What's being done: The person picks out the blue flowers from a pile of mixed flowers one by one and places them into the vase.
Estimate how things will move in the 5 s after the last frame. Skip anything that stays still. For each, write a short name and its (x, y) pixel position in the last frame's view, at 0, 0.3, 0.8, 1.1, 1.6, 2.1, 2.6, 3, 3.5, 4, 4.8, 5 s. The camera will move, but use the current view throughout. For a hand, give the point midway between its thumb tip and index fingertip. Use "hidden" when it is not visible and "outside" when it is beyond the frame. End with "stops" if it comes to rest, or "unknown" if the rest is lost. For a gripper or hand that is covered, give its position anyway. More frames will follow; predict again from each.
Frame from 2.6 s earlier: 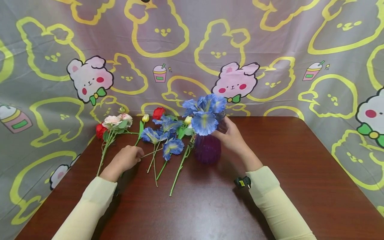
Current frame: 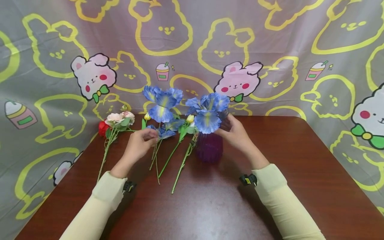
blue artificial iris: (163, 103) (164, 100) (168, 95) (180, 100) (209, 109) (221, 112) (225, 112) (227, 111) (231, 109) (248, 102) (275, 90) (282, 87)
left hand: (158, 138) (164, 134) (175, 131) (184, 135) (200, 142) (209, 146) (213, 147) (215, 147) (211, 146) (202, 138) (202, 130) (204, 131)
right hand: (214, 120) (221, 118) (233, 111) (233, 110) (223, 120) (220, 126) (224, 126) (225, 126) (229, 123) (242, 116) (264, 104) (268, 97)

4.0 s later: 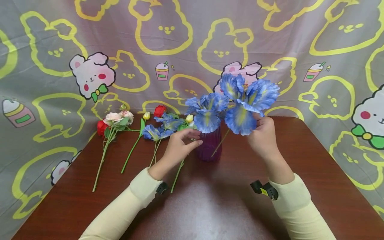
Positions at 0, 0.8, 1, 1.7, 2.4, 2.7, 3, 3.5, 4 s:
blue artificial iris: (247, 102) (274, 90) (282, 87) (306, 74) (320, 67) (298, 71) (281, 74) (258, 81) (243, 85)
left hand: (201, 138) (201, 130) (204, 130) (207, 133) stops
right hand: (242, 115) (263, 104) (267, 97) (293, 79) (283, 76) (269, 80) (257, 84) (238, 93) (230, 98)

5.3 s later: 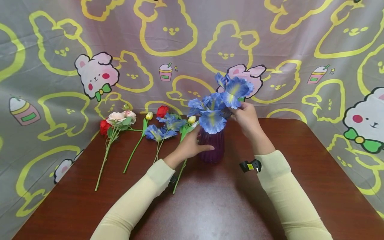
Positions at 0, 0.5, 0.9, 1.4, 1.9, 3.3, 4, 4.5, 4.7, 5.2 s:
left hand: (210, 134) (210, 134) (210, 134) (210, 134) (210, 134) (210, 134) (193, 134) (163, 144) (158, 153) (157, 159)
right hand: (227, 103) (230, 105) (230, 108) (231, 113) (227, 121) (217, 125) stops

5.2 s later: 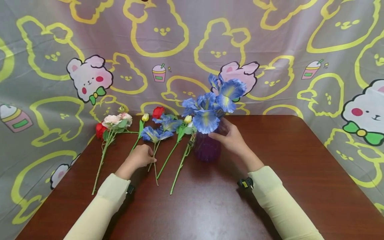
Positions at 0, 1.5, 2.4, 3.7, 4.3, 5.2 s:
blue artificial iris: (168, 123) (167, 120) (163, 92) (205, 79) (233, 92) (241, 94)
left hand: (153, 160) (152, 158) (163, 144) (192, 141) (205, 149) (208, 150)
right hand: (211, 124) (212, 124) (213, 124) (217, 118) (217, 116) (224, 115)

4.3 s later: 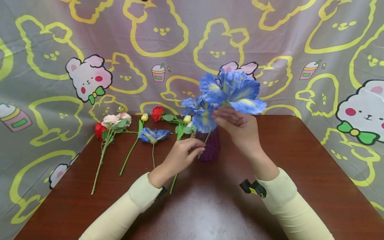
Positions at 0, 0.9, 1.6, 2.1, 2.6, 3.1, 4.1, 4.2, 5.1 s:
blue artificial iris: (233, 91) (240, 94) (266, 83) (301, 71) (331, 64) (321, 69) (258, 91) (253, 92) (236, 99)
left hand: (205, 148) (208, 149) (200, 139) (202, 131) stops
right hand: (217, 115) (224, 115) (244, 104) (269, 90) (288, 80) (280, 82) (236, 98) (234, 99) (229, 103)

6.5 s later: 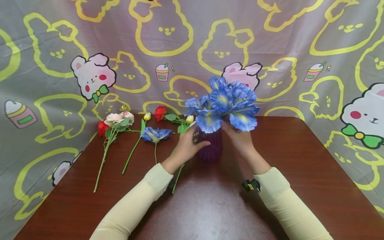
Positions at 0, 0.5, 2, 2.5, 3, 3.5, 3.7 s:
left hand: (206, 131) (206, 131) (178, 137) (155, 160) (154, 162) stops
right hand: (224, 118) (217, 122) (216, 123) stops

